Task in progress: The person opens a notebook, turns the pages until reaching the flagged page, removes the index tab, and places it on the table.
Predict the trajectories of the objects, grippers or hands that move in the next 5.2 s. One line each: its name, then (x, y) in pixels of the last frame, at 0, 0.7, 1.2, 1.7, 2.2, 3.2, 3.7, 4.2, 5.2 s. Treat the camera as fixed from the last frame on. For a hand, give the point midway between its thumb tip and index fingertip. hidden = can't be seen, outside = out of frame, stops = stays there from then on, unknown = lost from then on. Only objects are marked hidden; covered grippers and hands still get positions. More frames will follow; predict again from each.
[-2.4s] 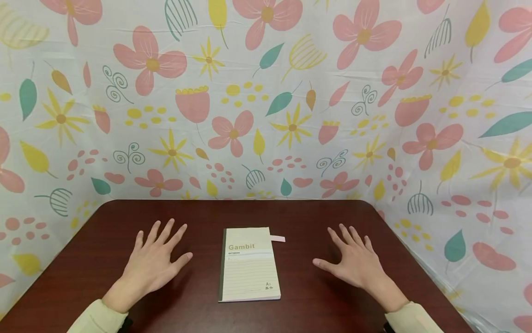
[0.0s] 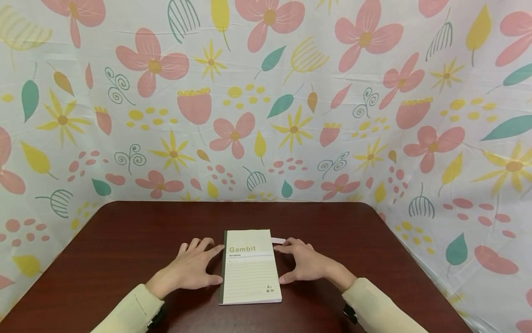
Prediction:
pale yellow Gambit notebook: (249, 265) (249, 265) (249, 265) (249, 266) (250, 264) (248, 263) (245, 264) (243, 265) (238, 264)
left hand: (233, 263) (232, 264) (232, 264) (232, 264) (231, 263) (232, 265) (228, 257) (223, 229) (215, 227)
right hand: (285, 263) (284, 265) (284, 265) (284, 264) (284, 258) (272, 243) (257, 235) (241, 236) (226, 247)

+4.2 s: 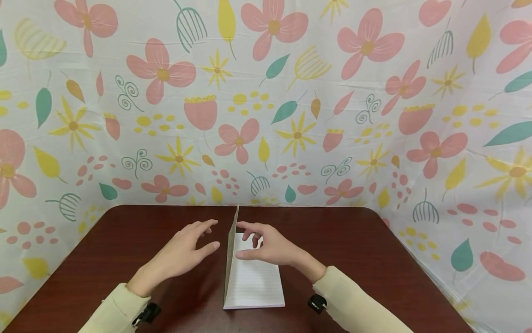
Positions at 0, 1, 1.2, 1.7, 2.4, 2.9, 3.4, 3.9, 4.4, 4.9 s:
pale yellow Gambit notebook: (247, 268) (242, 268) (240, 268) (231, 267) (226, 268) stops
left hand: (228, 232) (219, 230) (215, 231) (202, 232) (187, 252) (187, 259) (188, 261) stops
right hand: (245, 240) (230, 251) (231, 255) (230, 265) (251, 272) (272, 275) (280, 274) stops

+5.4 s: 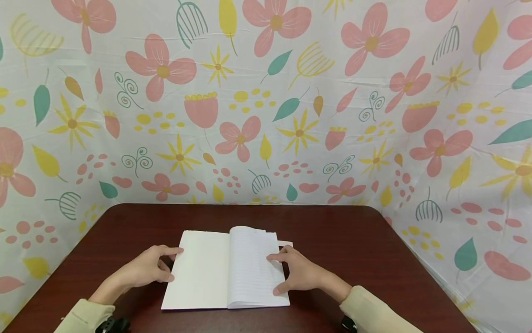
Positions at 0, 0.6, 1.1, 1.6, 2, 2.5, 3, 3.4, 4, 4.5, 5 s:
left hand: (187, 265) (187, 264) (187, 265) (188, 264) (188, 264) (187, 264) (188, 262) (188, 262) (188, 262) (188, 253) (186, 260)
right hand: (278, 275) (270, 274) (263, 268) (261, 259) (259, 252) (252, 254) (239, 255) (230, 259) (220, 258) (216, 271) (224, 272)

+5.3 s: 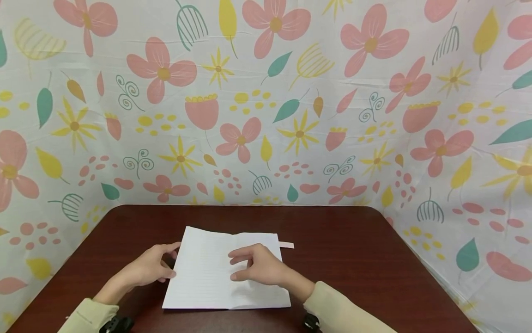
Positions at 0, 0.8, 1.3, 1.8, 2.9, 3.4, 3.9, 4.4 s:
right hand: (238, 267) (283, 264) (291, 271) (288, 274) (286, 278) (285, 275) (277, 271) (274, 259)

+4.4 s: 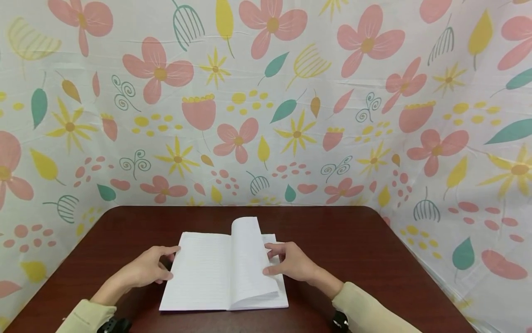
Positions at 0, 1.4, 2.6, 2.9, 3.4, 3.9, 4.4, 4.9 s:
right hand: (272, 259) (254, 248) (228, 250) (221, 253) (216, 268) (217, 273) (234, 269) (261, 265)

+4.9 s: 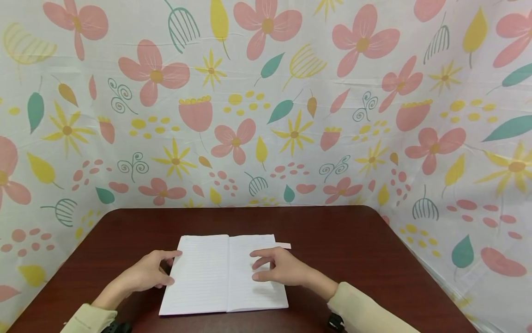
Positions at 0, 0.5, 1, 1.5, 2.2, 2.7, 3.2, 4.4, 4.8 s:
right hand: (259, 265) (279, 266) (284, 273) (285, 278) (281, 279) (277, 275) (275, 269) (275, 254) (265, 250)

